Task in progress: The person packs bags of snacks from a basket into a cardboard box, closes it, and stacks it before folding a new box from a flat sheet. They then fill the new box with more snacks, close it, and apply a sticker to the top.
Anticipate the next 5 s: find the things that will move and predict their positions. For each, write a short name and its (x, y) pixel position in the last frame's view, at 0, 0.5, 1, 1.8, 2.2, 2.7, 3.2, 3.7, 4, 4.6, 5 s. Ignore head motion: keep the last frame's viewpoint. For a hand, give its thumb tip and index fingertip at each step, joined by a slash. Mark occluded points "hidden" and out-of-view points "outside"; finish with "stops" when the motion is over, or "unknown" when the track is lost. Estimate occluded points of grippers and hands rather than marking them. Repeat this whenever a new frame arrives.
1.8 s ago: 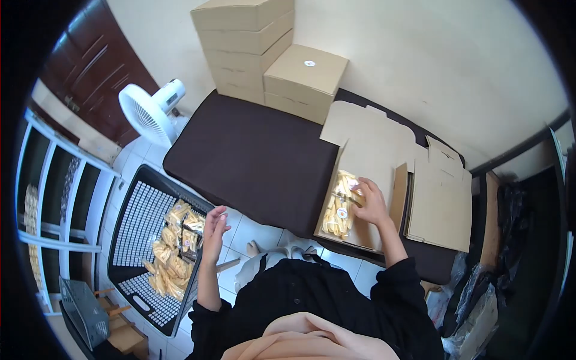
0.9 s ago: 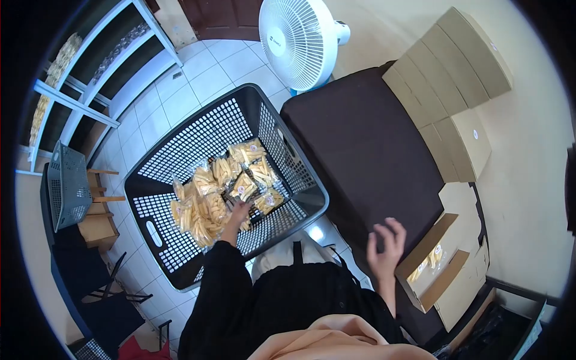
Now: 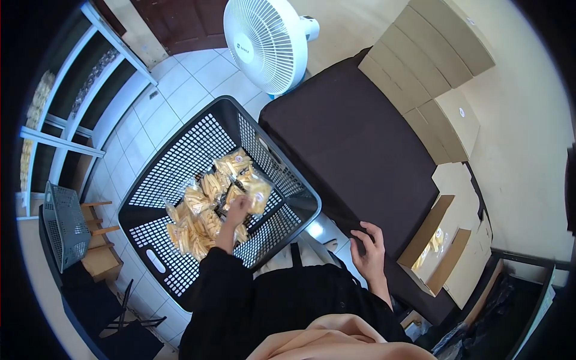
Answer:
clear bag of snack sticks: (256, 194) (372, 251) (456, 270) (445, 248) stops
clear bag of snack sticks: (234, 163) (234, 163) (234, 163) (234, 163) (234, 163) (234, 163) (234, 163) (221, 166) (289, 177) (438, 271) (439, 267)
left hand: (250, 201)/(247, 199) (346, 253)/(344, 231) (443, 275)/(450, 243) (430, 268)/(440, 245) (405, 264)/(412, 245) (227, 215)/(227, 213) (237, 181)/(237, 181) (208, 171)/(204, 172) (272, 189)/(260, 188) (448, 268)/(453, 245) (441, 283)/(442, 262)
right hand: (355, 241)/(356, 233) (374, 273)/(374, 262) (443, 277)/(465, 267) (435, 247)/(450, 240) (443, 256)/(462, 249) (339, 250)/(340, 235) (310, 239)/(307, 225) (327, 237)/(329, 223) (354, 247)/(369, 227) (442, 282)/(449, 264) (442, 280)/(446, 268)

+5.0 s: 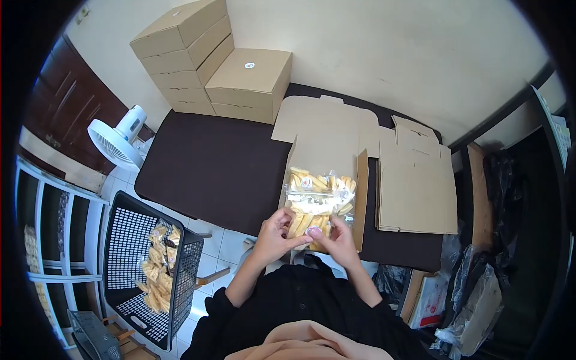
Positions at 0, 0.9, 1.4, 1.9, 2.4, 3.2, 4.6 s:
clear bag of snack sticks: (312, 219) (333, 228) stops
left hand: (309, 236)/(300, 212) (322, 233)/(327, 207) (326, 217)/(318, 178) (325, 219)/(315, 178) (274, 173)/(272, 163) (143, 267)/(142, 261) (156, 305)/(152, 303)
right hand: (312, 232)/(317, 214) (342, 194)/(341, 175) (335, 188)/(338, 170) (334, 191)/(338, 173) (374, 180)/(374, 173) (208, 247)/(199, 239) (163, 260)/(168, 253)

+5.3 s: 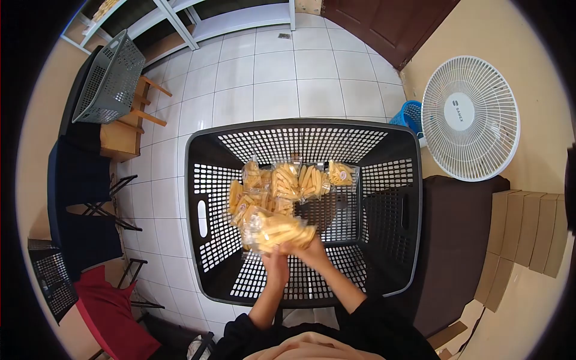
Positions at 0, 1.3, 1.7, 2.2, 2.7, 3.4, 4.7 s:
clear bag of snack sticks: (290, 234) outside outside outside outside outside outside
clear bag of snack sticks: (267, 229) (416, 301) (434, 310) (444, 335) (444, 335) (444, 337) (442, 348)
clear bag of snack sticks: (260, 225) (434, 289) (449, 306) (454, 321) stops
left hand: (276, 244)/(270, 230) (429, 310)/(432, 295) (447, 320)/(453, 300) outside/(444, 344) (432, 358)/(447, 343) (438, 345)/(450, 331) outside/(456, 348)
right hand: (284, 245)/(289, 231) (443, 359)/(452, 347) outside outside outside/(432, 359) outside/(443, 358) (439, 355)/(450, 353)

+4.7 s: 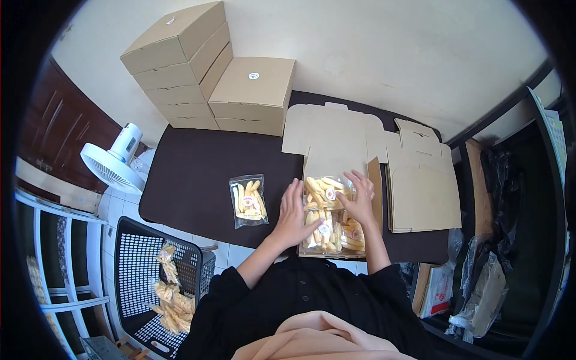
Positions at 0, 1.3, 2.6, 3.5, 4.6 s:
clear bag of snack sticks: (248, 201) (252, 190) (371, 194) (361, 197) hidden
left hand: (321, 223)/(304, 184) (260, 201)/(241, 179) (355, 236)/(349, 196) (297, 233)/(269, 200) (188, 342)/(180, 341)
right hand: (338, 196)/(348, 174) (303, 204)/(319, 174) (358, 203)/(391, 183) (359, 215)/(377, 194) (171, 261)/(175, 262)

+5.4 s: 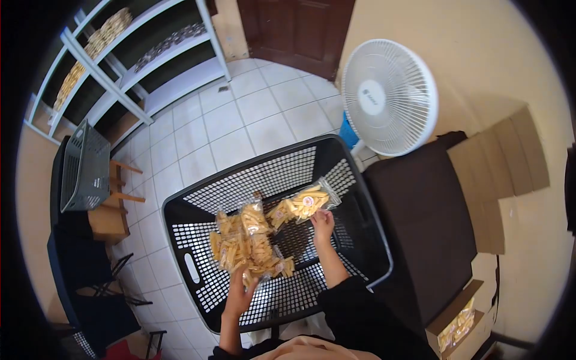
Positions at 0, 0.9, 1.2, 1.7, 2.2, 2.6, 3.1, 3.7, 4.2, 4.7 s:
cardboard box with hinged lid: (456, 321) (456, 321) (456, 321) (456, 321) (446, 318) (442, 316) (441, 317) (445, 319) (447, 319) (458, 325)
clear bag of snack sticks: (311, 201) (464, 328) (448, 343) stops
left hand: (256, 281)/(246, 266) (461, 332)/(469, 320) (456, 344)/(469, 332) (447, 348)/(461, 334) (480, 283)/(472, 287) (469, 290)/(472, 271) (470, 296)/(472, 271) (482, 289)/(476, 274) (477, 277)/(473, 280) (485, 301)/(480, 295)
right hand: (320, 209)/(319, 212) (470, 333)/(468, 331) (458, 341)/(461, 335) (472, 336)/(475, 334) (479, 319)/(476, 314) (473, 317)/(475, 310) (474, 319)/(475, 310) (476, 320)/(478, 316) (477, 329)/(475, 324) (483, 334)/(481, 332)

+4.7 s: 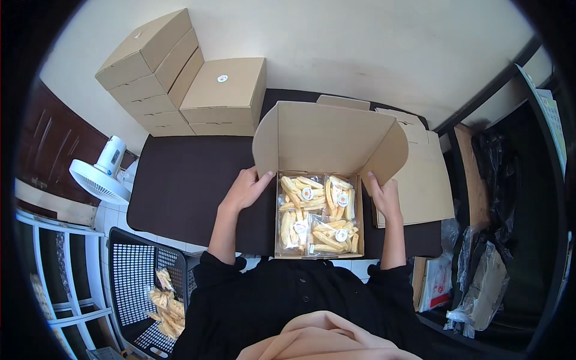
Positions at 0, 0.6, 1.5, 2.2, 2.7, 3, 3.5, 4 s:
cardboard box with hinged lid: (320, 207) (320, 213) (313, 186) (313, 185) stops
left hand: (270, 173)/(270, 171) (281, 202)/(277, 179) (275, 193)/(274, 161) (293, 226)/(278, 178) (293, 223)/(277, 179) unknown
right hand: (371, 174)/(371, 173) (363, 196)/(364, 190) (349, 199)/(357, 184) (350, 218)/(349, 196) (326, 227)/(341, 199) (326, 225)/(340, 200) (326, 227)/(339, 205) (308, 183)/(323, 163)

